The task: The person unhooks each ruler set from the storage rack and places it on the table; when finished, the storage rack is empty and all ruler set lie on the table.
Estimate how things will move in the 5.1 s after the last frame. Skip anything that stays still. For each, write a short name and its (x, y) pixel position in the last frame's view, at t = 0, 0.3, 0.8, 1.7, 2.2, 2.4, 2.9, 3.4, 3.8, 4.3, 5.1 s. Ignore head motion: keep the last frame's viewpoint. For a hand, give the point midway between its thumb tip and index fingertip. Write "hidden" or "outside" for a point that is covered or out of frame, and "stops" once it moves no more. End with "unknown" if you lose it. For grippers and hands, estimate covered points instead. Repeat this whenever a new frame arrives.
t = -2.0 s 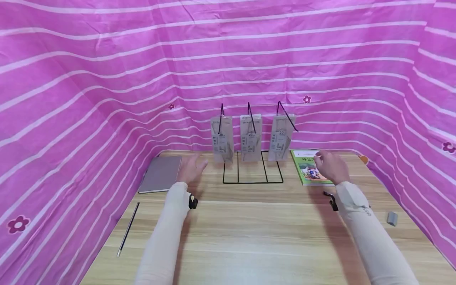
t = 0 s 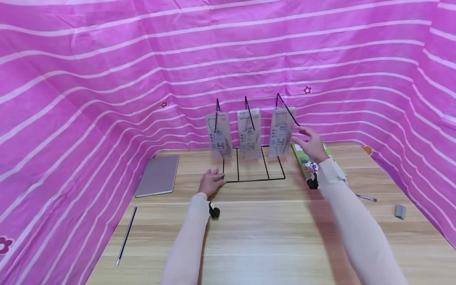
clear pinkish 20 cm ruler set packet: (281, 133) (281, 133) (281, 133) (284, 142) (290, 150) (291, 153) (294, 159) (299, 162) (300, 178) (301, 212) (305, 215)
right hand: (292, 133) (289, 129) (287, 126) (291, 130) (296, 135) (297, 137) (301, 142) (307, 146) (304, 158) (299, 191) (303, 199)

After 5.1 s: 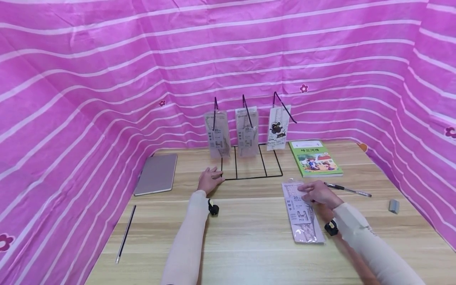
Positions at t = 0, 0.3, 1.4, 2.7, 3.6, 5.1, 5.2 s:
white ruler set packet with black cats: (278, 128) (278, 128) (278, 128) (278, 134) (285, 143) (296, 162) (295, 164)
right hand: (300, 196) (300, 196) (295, 140) (283, 122) (289, 130) (301, 147) (299, 150)

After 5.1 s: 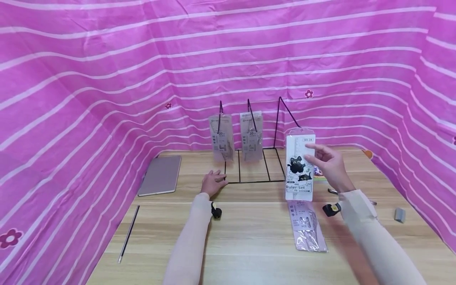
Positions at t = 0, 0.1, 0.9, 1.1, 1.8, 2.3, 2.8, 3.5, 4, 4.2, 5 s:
white ruler set packet with black cats: (300, 165) (298, 168) (278, 214) (278, 214) (277, 217) stops
clear pinkish 20 cm ruler set packet: (252, 137) (252, 137) (252, 137) (252, 137) (252, 137) (252, 137) (252, 137) (252, 137) (252, 144) (253, 146) (256, 163)
right hand: (305, 151) (303, 154) (277, 195) (277, 197) (275, 202) (275, 186) (264, 145) (256, 130) (255, 132) (256, 134) (260, 145)

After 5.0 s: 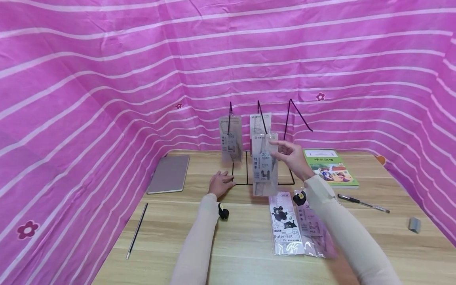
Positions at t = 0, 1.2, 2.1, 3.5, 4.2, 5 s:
clear pinkish 20 cm ruler set packet: (265, 165) (264, 202) (259, 221) stops
red and white ruler set packet: (260, 127) (260, 127) (260, 127) (260, 127) (260, 127) (260, 141)
right hand: (269, 147) (265, 179) (259, 200) (271, 166) (265, 131) (265, 129)

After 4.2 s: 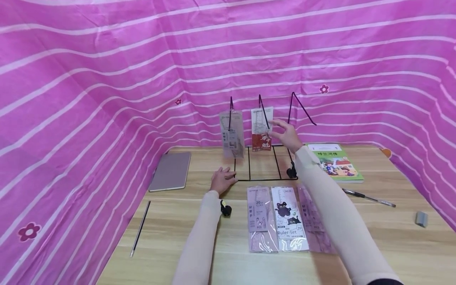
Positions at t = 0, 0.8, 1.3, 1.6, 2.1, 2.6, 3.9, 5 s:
red and white ruler set packet: (261, 130) (262, 137) (263, 144) (265, 149) (267, 158) (270, 164) (239, 217) (234, 220)
right hand: (267, 126) (267, 125) (268, 130) (270, 136) (273, 145) (276, 151) (241, 200) (267, 177)

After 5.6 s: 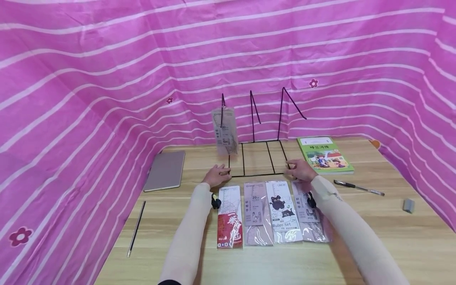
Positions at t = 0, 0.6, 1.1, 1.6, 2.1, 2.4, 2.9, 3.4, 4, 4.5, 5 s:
clear grayish 20 cm ruler set packet: (225, 131) (225, 131) (225, 131) (225, 132) (225, 133) (226, 137) (224, 146) (222, 154) (221, 159) (219, 168) (205, 199)
left hand: (228, 173) (220, 158) (212, 136) (214, 126) (217, 125) (216, 126) (216, 132) (214, 140) (212, 145) (209, 152) (199, 178)

